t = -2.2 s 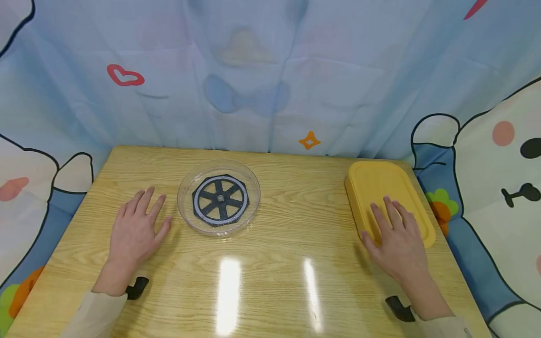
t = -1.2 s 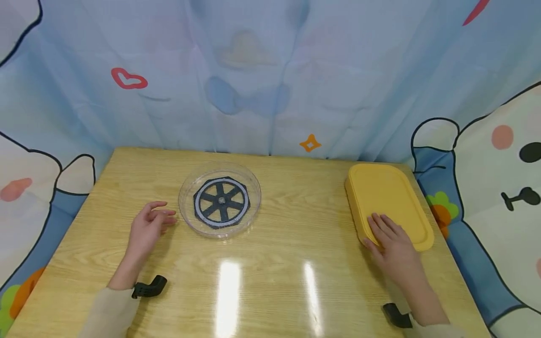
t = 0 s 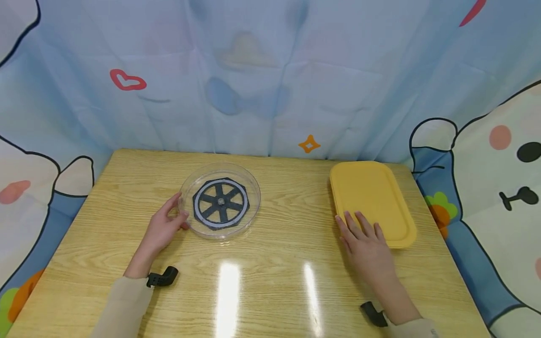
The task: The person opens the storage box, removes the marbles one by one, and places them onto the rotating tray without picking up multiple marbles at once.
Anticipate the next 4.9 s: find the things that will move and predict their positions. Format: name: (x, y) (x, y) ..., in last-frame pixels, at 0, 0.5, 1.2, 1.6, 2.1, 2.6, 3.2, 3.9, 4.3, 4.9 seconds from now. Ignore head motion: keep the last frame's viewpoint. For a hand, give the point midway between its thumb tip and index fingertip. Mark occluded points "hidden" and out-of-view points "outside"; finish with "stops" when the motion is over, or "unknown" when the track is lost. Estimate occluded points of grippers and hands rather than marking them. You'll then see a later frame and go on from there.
yellow storage box: (368, 212) (342, 208) (328, 205) (323, 206) (321, 202) stops
yellow box lid: (372, 203) (345, 199) (331, 196) (324, 198) (324, 199) (327, 193) (355, 177) (385, 202) (390, 206) (378, 215)
left hand: (202, 201) (206, 205) (212, 208) stops
right hand: (351, 225) (328, 226) (314, 224) (308, 224) (308, 222) (317, 211) (380, 188) (432, 208) (437, 217) (430, 226)

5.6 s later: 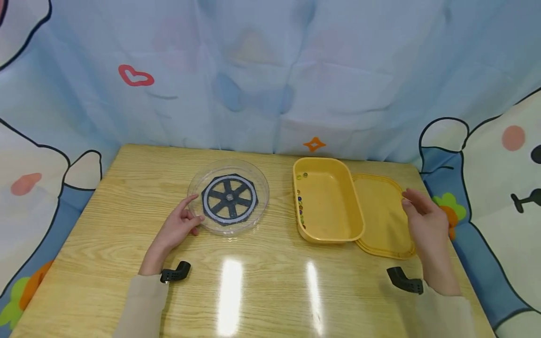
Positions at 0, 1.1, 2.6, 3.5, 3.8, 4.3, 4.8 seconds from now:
clear gray glass marble: (305, 175) (305, 175) (311, 176) (271, 171) (252, 186) (244, 194) (211, 220)
right hand: (417, 194) (326, 169) (323, 168) (285, 171) (266, 184) (256, 191) (265, 185)

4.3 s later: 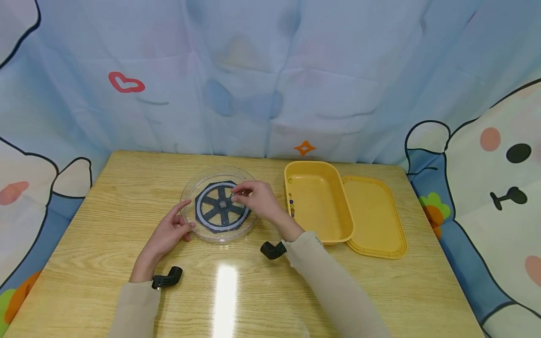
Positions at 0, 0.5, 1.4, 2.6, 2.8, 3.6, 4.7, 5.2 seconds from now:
clear gray glass marble: (233, 198) (198, 226) stops
yellow-green glass marble: (290, 180) (290, 180) (290, 180) (291, 185) (291, 185) (295, 170) (238, 202) (234, 208)
right hand: (248, 195) (257, 188) (303, 169) (303, 180) (303, 180) (307, 166) (251, 198) (246, 203)

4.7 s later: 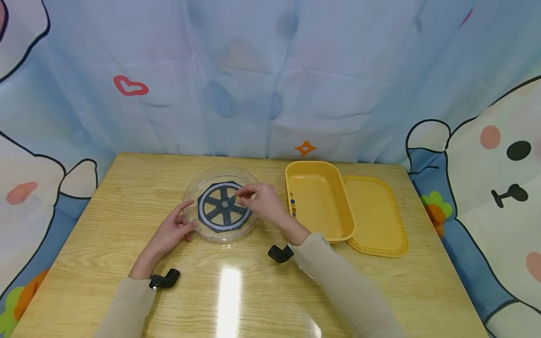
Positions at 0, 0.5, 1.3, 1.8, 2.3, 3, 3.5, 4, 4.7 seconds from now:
yellow-green glass marble: (238, 199) (234, 205) (198, 223) stops
clear dark glass marble: (292, 194) (292, 194) (292, 194) (292, 194) (292, 194) (292, 195) (292, 194) (294, 186) (279, 179)
right hand: (252, 197) (248, 202) (269, 182) (298, 169) (305, 181) (304, 193) (305, 191) (307, 183) (293, 179)

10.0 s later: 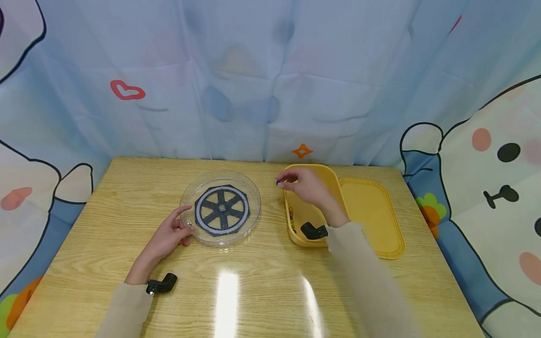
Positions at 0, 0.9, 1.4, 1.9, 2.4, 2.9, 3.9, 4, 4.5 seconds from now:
blue glass marble: (278, 183) (233, 205) (195, 233) stops
yellow glass marble: (291, 209) (291, 209) (291, 209) (291, 209) (291, 209) (291, 209) (291, 202) (292, 200) (289, 190)
right hand: (292, 183) (250, 203) (251, 203) (278, 190) (306, 187) (305, 204) (306, 201) (306, 199) (303, 190)

